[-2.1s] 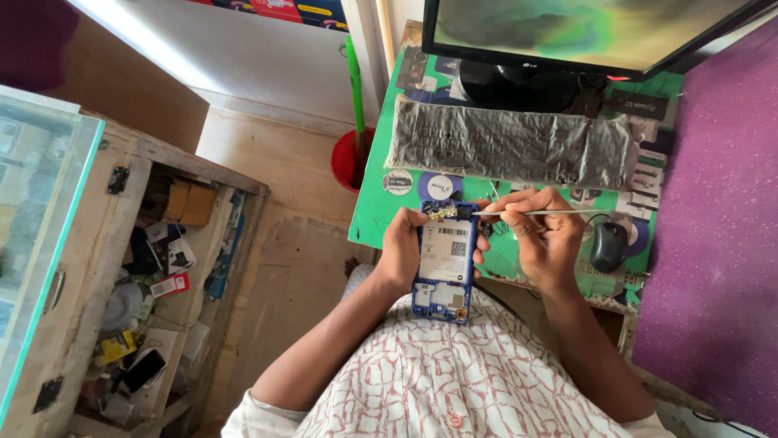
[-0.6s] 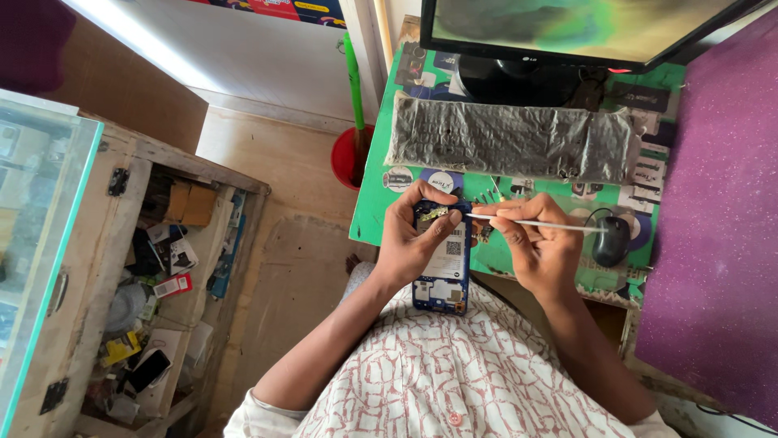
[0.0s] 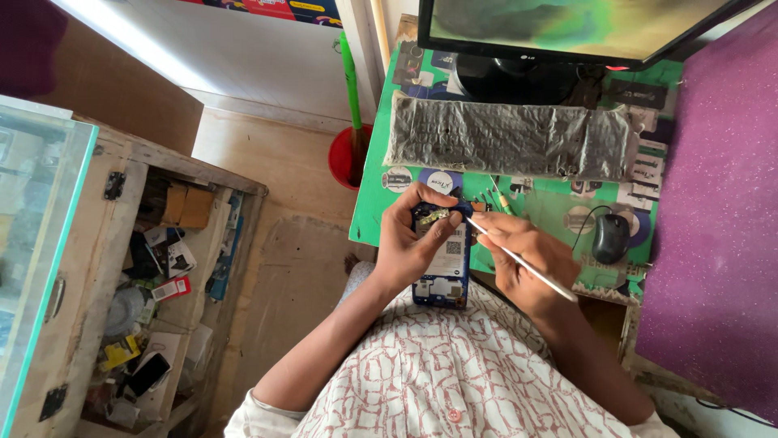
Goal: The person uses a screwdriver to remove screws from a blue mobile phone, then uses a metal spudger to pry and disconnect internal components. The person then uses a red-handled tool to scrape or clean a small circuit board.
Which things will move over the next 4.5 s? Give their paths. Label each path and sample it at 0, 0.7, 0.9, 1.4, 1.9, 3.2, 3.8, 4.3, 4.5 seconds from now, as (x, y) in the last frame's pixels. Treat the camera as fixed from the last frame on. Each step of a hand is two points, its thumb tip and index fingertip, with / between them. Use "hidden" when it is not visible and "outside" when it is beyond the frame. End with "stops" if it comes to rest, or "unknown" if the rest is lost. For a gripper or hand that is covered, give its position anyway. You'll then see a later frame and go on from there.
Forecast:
opened blue mobile phone: (442, 255) (439, 254) (438, 254) (438, 254) (430, 260) (434, 274) (442, 272) stops
metal tweezers (pry tool): (520, 259) (530, 229) (528, 225) (519, 251) (504, 264) (498, 301) (544, 256) (547, 244) (548, 230)
left hand: (456, 218)/(448, 208) (454, 214)/(445, 208) (453, 212)/(443, 207) (451, 215)/(444, 207) (437, 217)/(431, 209) (451, 233)/(441, 219) (461, 232)/(454, 221) stops
right hand: (484, 234)/(501, 235) (497, 220)/(505, 224) (494, 218)/(502, 221) (484, 226)/(497, 236) (468, 238)/(484, 240) (461, 257)/(482, 266) (500, 238)/(511, 245) (501, 230)/(511, 242) (500, 225)/(511, 236)

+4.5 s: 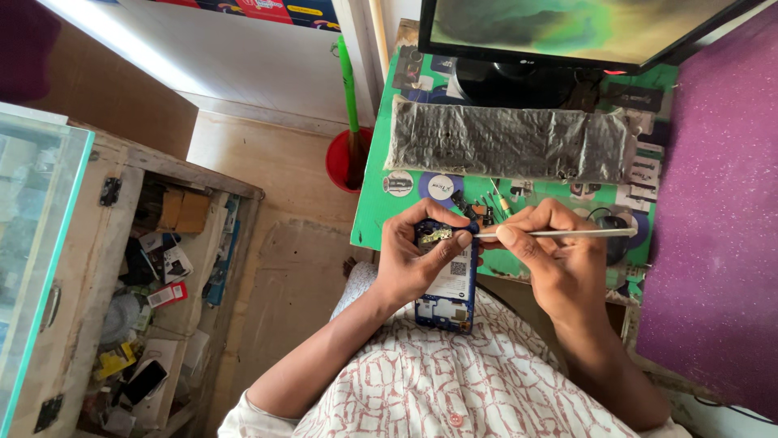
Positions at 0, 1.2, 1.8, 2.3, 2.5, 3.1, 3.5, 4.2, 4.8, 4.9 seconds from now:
opened blue mobile phone: (445, 274) (458, 271) (470, 273) (459, 272) (453, 263) (465, 271) (444, 263) (419, 248) (407, 239) (410, 240)
metal tweezers (pry tool): (554, 234) (599, 231) (600, 187) (570, 188) (563, 194) (580, 195) (579, 194) (487, 226) (497, 215) (508, 222)
left hand: (468, 235)/(462, 229) (479, 242)/(472, 196) (485, 262)/(505, 219) (471, 257)/(493, 212) (459, 236)/(487, 210) (448, 223)/(507, 208) (439, 222)/(498, 209) (449, 238)/(448, 209) (432, 231)/(432, 204) (439, 230)/(439, 210)
right hand: (506, 229)/(517, 240) (571, 214)/(570, 224) (584, 186)/(568, 192) (535, 202)/(551, 157) (528, 206)/(543, 168) (565, 208)/(556, 181) (553, 210)/(554, 172) (469, 232)/(485, 196) (460, 229)/(466, 213) (468, 230)/(471, 222)

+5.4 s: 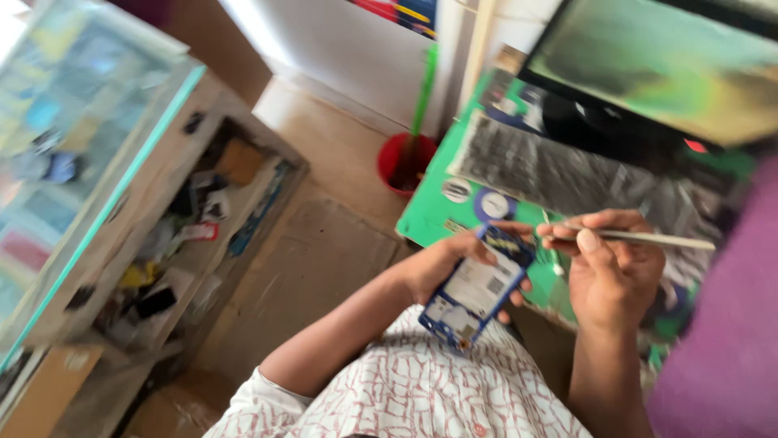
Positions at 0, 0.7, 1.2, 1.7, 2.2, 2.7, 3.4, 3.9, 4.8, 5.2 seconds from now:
opened blue mobile phone: (479, 286) (463, 321) (479, 316) (490, 318) (493, 312) (499, 312) (497, 315) (494, 312) (492, 315) (495, 320)
metal tweezers (pry tool): (627, 237) (522, 221) (530, 214) (575, 217) (580, 221) (581, 211) (560, 201) (561, 199) (552, 205) (551, 208)
left hand: (492, 257)/(536, 232) (444, 265)/(485, 260) (461, 270)/(510, 280) (482, 276)/(536, 285) (487, 272)/(516, 288) (504, 271)/(526, 286) (507, 274)/(518, 287) (503, 274)/(514, 287) (500, 274)/(519, 290) (510, 268)/(542, 309)
right hand: (586, 232)/(591, 222) (499, 232)/(504, 230) (504, 230)/(510, 223) (536, 236)/(545, 214) (536, 241)/(550, 218) (539, 235)/(552, 214) (536, 239)/(543, 215) (535, 238)/(543, 216) (529, 240)/(537, 223) (537, 241)/(538, 224)

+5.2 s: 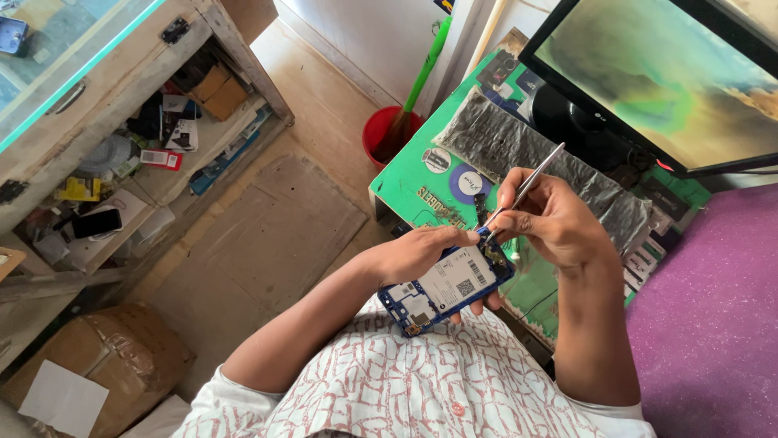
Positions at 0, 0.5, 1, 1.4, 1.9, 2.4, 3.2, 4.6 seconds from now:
opened blue mobile phone: (447, 282) (453, 272) (454, 269) (456, 263) (453, 262) (455, 261) (460, 254) (425, 245)
metal tweezers (pry tool): (524, 186) (585, 188) (531, 248) (524, 237) (515, 235) (520, 227) (553, 208) (536, 212)
left hand: (473, 234)/(494, 280) (481, 226)/(496, 265) (490, 225)/(504, 257) (479, 204)/(502, 247) (470, 195)/(499, 243) (472, 200)/(502, 243) (470, 195)/(501, 233) (429, 217)/(455, 199)
right hand: (503, 216)/(508, 201) (548, 196)/(560, 186) (508, 242)/(503, 219) (499, 227)/(502, 218) (490, 226)/(494, 216) (495, 225)/(504, 222) (519, 209)/(527, 198) (504, 212)/(526, 171)

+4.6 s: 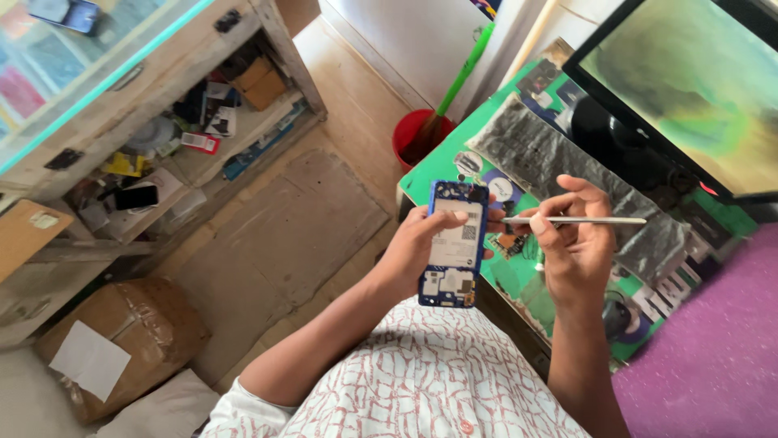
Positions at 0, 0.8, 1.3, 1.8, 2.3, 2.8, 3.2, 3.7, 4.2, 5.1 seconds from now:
opened blue mobile phone: (453, 243) (384, 265) (281, 258) (157, 188) (85, 95) outside outside outside outside outside
metal tweezers (pry tool): (569, 220) (488, 216) (359, 184) (229, 115) outside outside outside outside outside outside
left hand: (461, 216)/(487, 200) (368, 230)/(403, 210) (246, 229)/(283, 197) (71, 159)/(130, 114) (14, 70)/(41, 22) outside outside outside outside outside
right hand: (536, 218)/(563, 178) (452, 222)/(458, 216) (331, 196)/(335, 190) (198, 133)/(202, 123) (73, 7)/outside outside outside outside outside outside

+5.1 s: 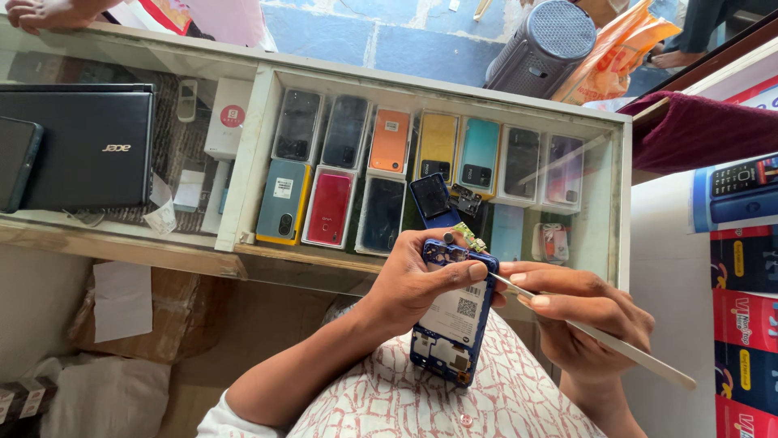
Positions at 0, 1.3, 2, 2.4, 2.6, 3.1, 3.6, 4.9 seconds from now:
opened blue mobile phone: (453, 311) (453, 300) (459, 306) (461, 304) (459, 304) (454, 309) (455, 304) (461, 292)
metal tweezers (pry tool): (591, 330) (587, 300) (585, 299) (594, 314) (587, 325) (577, 338) (566, 339) (534, 239)
left hand: (482, 269)/(487, 264) (479, 263)/(486, 253) (479, 262)/(484, 244) (477, 264)/(487, 245) (476, 264)/(479, 248) (466, 263)/(477, 225) (473, 258)/(474, 244) (480, 259)/(471, 202)
right hand: (523, 293)/(539, 291) (523, 269)/(529, 273) (517, 265)/(524, 269) (512, 288)/(533, 275) (511, 292)/(529, 279) (518, 297)/(534, 292) (504, 299)/(515, 286) (495, 255)/(498, 256)

